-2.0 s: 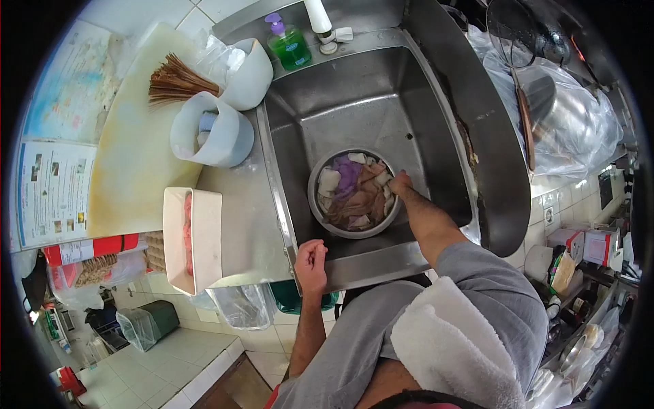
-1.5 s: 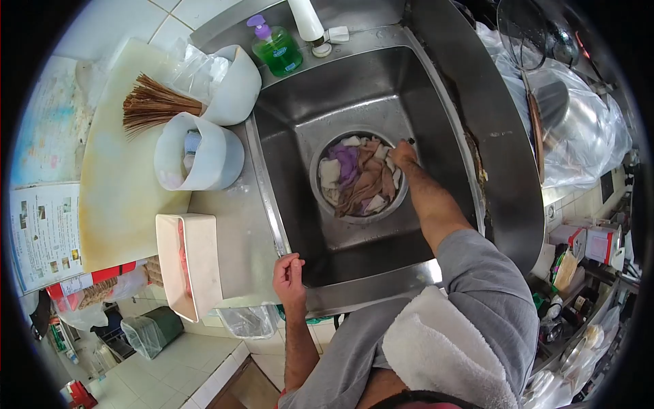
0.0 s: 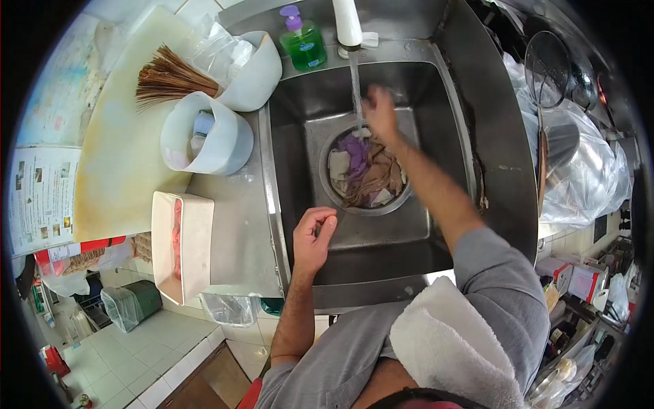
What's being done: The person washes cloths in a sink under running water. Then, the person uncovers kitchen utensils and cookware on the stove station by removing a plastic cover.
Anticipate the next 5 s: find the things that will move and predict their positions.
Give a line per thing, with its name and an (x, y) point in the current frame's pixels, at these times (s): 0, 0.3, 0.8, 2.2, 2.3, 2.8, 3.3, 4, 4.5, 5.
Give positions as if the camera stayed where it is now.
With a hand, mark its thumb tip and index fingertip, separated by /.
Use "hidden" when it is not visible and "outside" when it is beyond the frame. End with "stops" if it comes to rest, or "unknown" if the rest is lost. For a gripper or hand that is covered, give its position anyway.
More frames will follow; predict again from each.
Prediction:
off-white cloth with brown stain: (338, 166) (338, 166) (342, 177) (405, 143) (388, 138) (437, 149) (399, 129) (412, 95) (388, 116) (378, 110)
left hand: (332, 219)/(332, 214) (321, 212)/(321, 206) (337, 191)/(335, 185) (392, 129)/(391, 111) (339, 108)/(343, 102) (388, 105)/(377, 93) (348, 102)/(362, 98) (387, 126)/(376, 108) (378, 100)/(372, 88) (372, 90)/(359, 79)
right hand: (359, 103)/(370, 88) (367, 186)/(360, 167) (354, 177)/(350, 166) (393, 115)/(374, 110) (389, 113)/(368, 111) (406, 106)/(383, 115) (360, 109)/(361, 103) (391, 39)/(409, 34) (378, 100)/(362, 98) (402, 97)/(382, 99)

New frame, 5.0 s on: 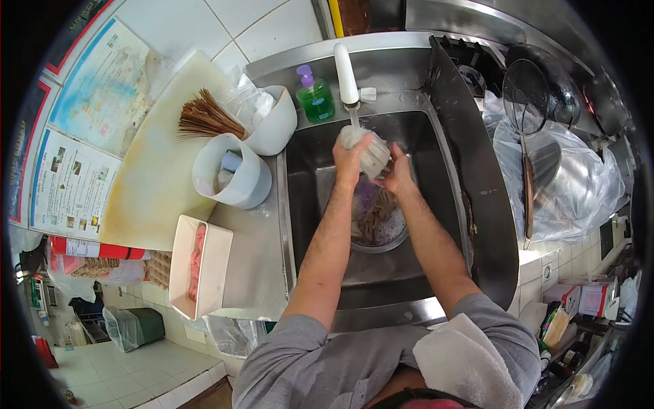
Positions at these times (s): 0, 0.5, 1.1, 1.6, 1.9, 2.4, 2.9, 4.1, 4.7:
off-white cloth with brown stain: (368, 151) (354, 144) (369, 148) (366, 147) (363, 144) (363, 150) (355, 147) (371, 153) (354, 164)
left hand: (370, 138)/(360, 129) (368, 140)/(354, 137) (370, 131)/(368, 131) (369, 134)/(361, 136) (352, 127)/(342, 122) (371, 139)/(352, 125) (351, 136)/(349, 140) (382, 149)/(366, 133) (350, 140)/(351, 139)
right hand: (395, 143)/(380, 146) (366, 136)/(360, 141) (381, 141)/(369, 147) (377, 135)/(366, 139) (377, 125)/(359, 128) (380, 130)/(361, 141) (354, 142)/(352, 143) (391, 140)/(370, 143) (338, 257)/(350, 233)

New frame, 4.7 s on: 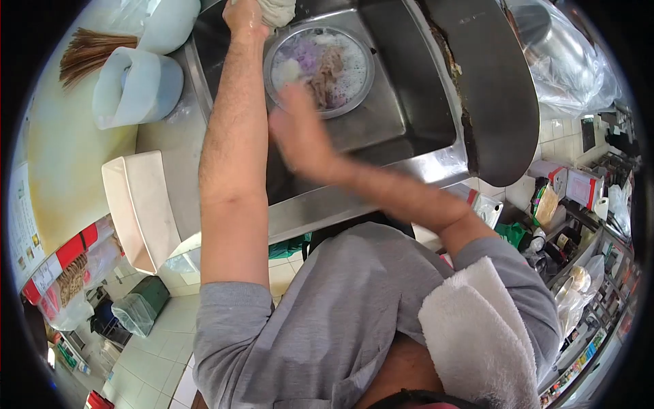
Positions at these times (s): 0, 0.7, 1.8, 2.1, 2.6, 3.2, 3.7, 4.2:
off-white cloth with brown stain: (274, 10) outside (288, 3) (278, 5) (284, 65) (206, 115) (214, 130) (199, 154)
left hand: outside outside outside outside (246, 37)/(262, 33) (194, 129)/(163, 122) (177, 170)/(154, 172) (198, 199)/(169, 191)
right hand: (275, 121)/(283, 86) outside outside outside (259, 44)/(259, 39) (232, 66)/(225, 63) (220, 126)/(202, 99) (210, 177)/(199, 169)

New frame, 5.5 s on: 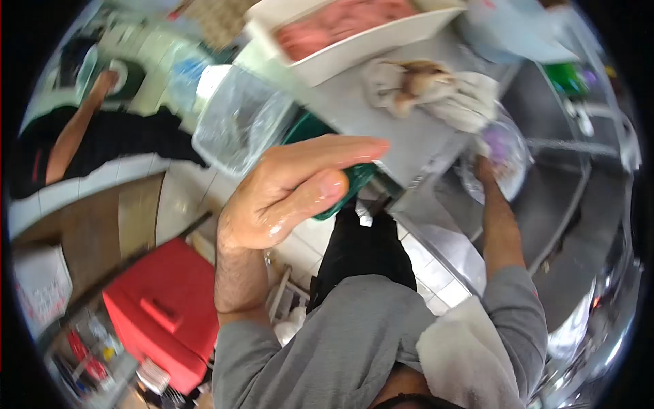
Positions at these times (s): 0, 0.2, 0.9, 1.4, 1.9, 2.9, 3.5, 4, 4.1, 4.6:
cream cloth: (480, 151) (489, 171) (565, 167) (576, 154) (571, 164) (569, 162) (565, 158) (571, 159) (573, 156) (556, 153)
left hand: (347, 190)/(375, 157) (471, 182)/(471, 156) (585, 151)/(584, 147) (602, 139)/(600, 136) (569, 122)/(575, 145) (582, 190)/(592, 165) (575, 144)/(574, 148) (581, 182)/(584, 148) (585, 173)/(583, 145) (566, 131)/(563, 137)
right hand: (472, 160)/(475, 154) (503, 159)/(501, 157) (579, 172)/(573, 171) (559, 170)/(559, 160) (579, 182)/(583, 171) (576, 171)/(569, 149) (569, 152)/(570, 148) (577, 164)/(569, 142) (580, 161)/(572, 144) (566, 148)/(563, 149)

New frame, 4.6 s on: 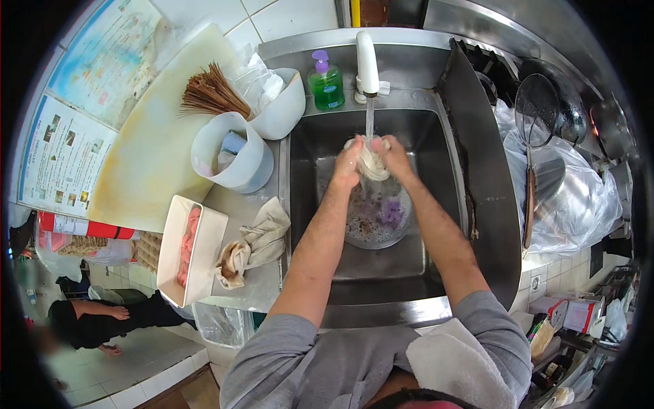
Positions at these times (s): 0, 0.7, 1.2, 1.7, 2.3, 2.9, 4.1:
cream cloth: (372, 160) (377, 139) (371, 151) (385, 148) (363, 149) (367, 135) (367, 151)
left hand: (356, 135)/(365, 139) (354, 123)/(375, 120) (365, 132)/(374, 131) (396, 138)/(382, 126) (350, 133)/(365, 131) (367, 127)/(366, 129) (353, 133)/(358, 137)
right hand: (373, 144)/(378, 143) (389, 120)/(384, 120) (378, 138)/(368, 136) (405, 125)/(374, 125) (356, 140)/(368, 125) (373, 129)/(370, 129) (367, 134)/(369, 136)

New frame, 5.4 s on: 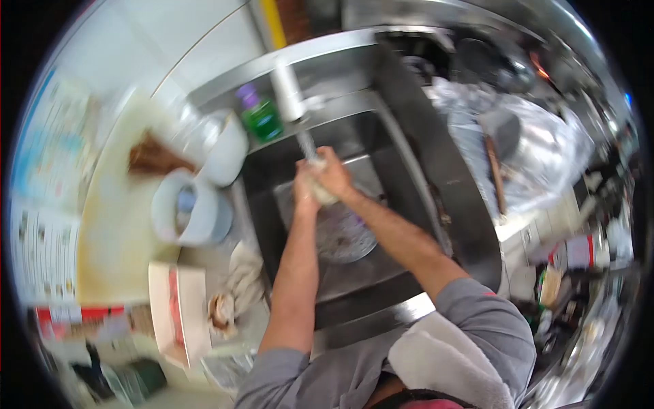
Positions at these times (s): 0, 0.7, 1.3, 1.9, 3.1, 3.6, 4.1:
cream cloth: (321, 182) (329, 157) (321, 168) (324, 159) (300, 159) (322, 169) (300, 161)
left hand: (303, 161)/(316, 163) (341, 166)/(310, 142) (298, 173)/(318, 160) (338, 159)/(308, 140) (308, 147)/(296, 150) (318, 150)/(319, 148) (304, 154)/(307, 159)
right hand: (312, 167)/(322, 153) (330, 137)/(313, 144) (321, 144)/(327, 143) (335, 132)/(309, 143) (308, 146)/(297, 150) (327, 147)/(318, 152) (303, 157)/(303, 156)

